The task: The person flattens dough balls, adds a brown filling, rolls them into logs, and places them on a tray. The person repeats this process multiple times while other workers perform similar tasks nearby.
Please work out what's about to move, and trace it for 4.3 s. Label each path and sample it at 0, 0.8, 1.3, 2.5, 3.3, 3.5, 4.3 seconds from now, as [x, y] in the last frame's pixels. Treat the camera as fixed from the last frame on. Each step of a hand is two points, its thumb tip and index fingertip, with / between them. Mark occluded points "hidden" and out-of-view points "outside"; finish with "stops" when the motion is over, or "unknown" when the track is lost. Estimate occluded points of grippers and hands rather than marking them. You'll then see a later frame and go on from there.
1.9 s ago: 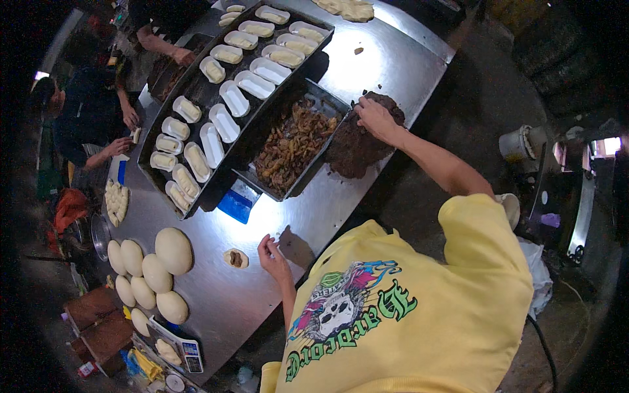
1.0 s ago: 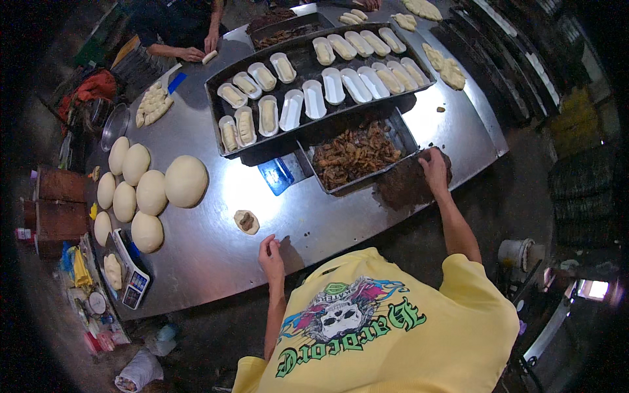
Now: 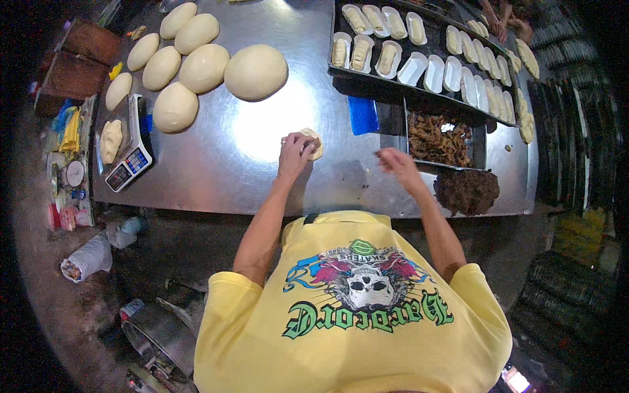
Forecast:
pinch of brown filling: [377, 153] [313, 150] [307, 151] [312, 147] hidden hidden [314, 155]
left hand: [312, 149]/[311, 139] [312, 156]/[309, 143] [309, 156]/[302, 139] [310, 157]/[308, 144] [315, 161]/[309, 145] [312, 165]/[309, 150] [302, 134]/[275, 116]
right hand: [383, 155]/[377, 156] [324, 151]/[321, 144] [313, 150]/[308, 142] [319, 152]/[313, 141] [317, 151]/[312, 142] [321, 156]/[320, 148] [312, 129]/[318, 117]

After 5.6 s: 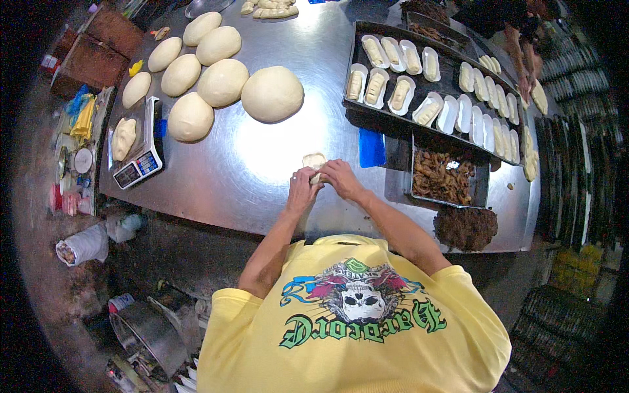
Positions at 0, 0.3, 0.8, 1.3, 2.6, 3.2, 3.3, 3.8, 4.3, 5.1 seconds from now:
left hand: [321, 183]/[315, 171] [313, 176]/[314, 169] [317, 173]/[294, 150] [317, 167]/[287, 142] [304, 165]/[280, 143] [300, 147]/[287, 134] [306, 167]/[303, 156] [311, 165]/[290, 141] [307, 155]/[283, 134] [301, 164]/[298, 152]
right hand: [322, 178]/[320, 172] [323, 177]/[320, 172] [318, 169]/[327, 159] [322, 167]/[330, 149] [326, 158]/[331, 141] [324, 155]/[327, 143] [322, 173]/[321, 162] [318, 162]/[330, 148] [320, 150]/[330, 142] [320, 164]/[320, 156]

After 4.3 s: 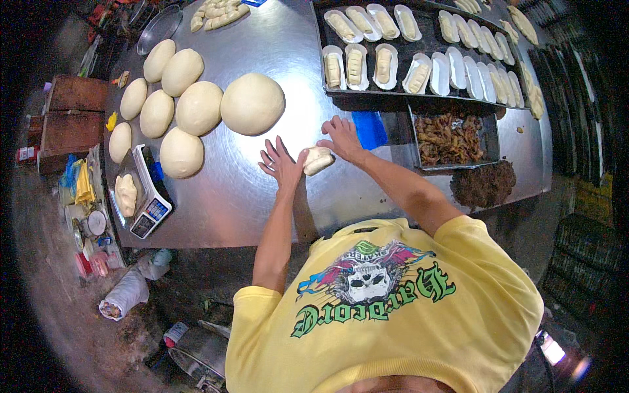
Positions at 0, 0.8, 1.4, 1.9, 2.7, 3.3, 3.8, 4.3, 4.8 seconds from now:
small filled dough piece: [316, 160] [312, 160] [314, 161] [315, 157] [311, 158] [308, 152] [314, 148] [323, 149] [316, 156]
blue plastic dough scraper: [370, 130] [370, 130] [370, 130] [370, 130] [370, 130] [370, 130] [366, 130] [364, 133] [326, 142]
left hand: [306, 153]/[276, 139] [303, 164]/[297, 153] [306, 159]/[279, 142] [303, 149]/[278, 135] [303, 150]/[289, 144] [300, 146]/[288, 145] [318, 158]/[310, 140] [329, 158]/[317, 138] [312, 167]/[301, 147]
right hand: [318, 145]/[326, 133] [322, 161]/[319, 152] [316, 153]/[325, 135] [312, 142]/[320, 129] [312, 145]/[319, 138] [309, 138]/[311, 131] [359, 152]/[378, 122] [363, 139]/[384, 118] [332, 149]/[333, 121]

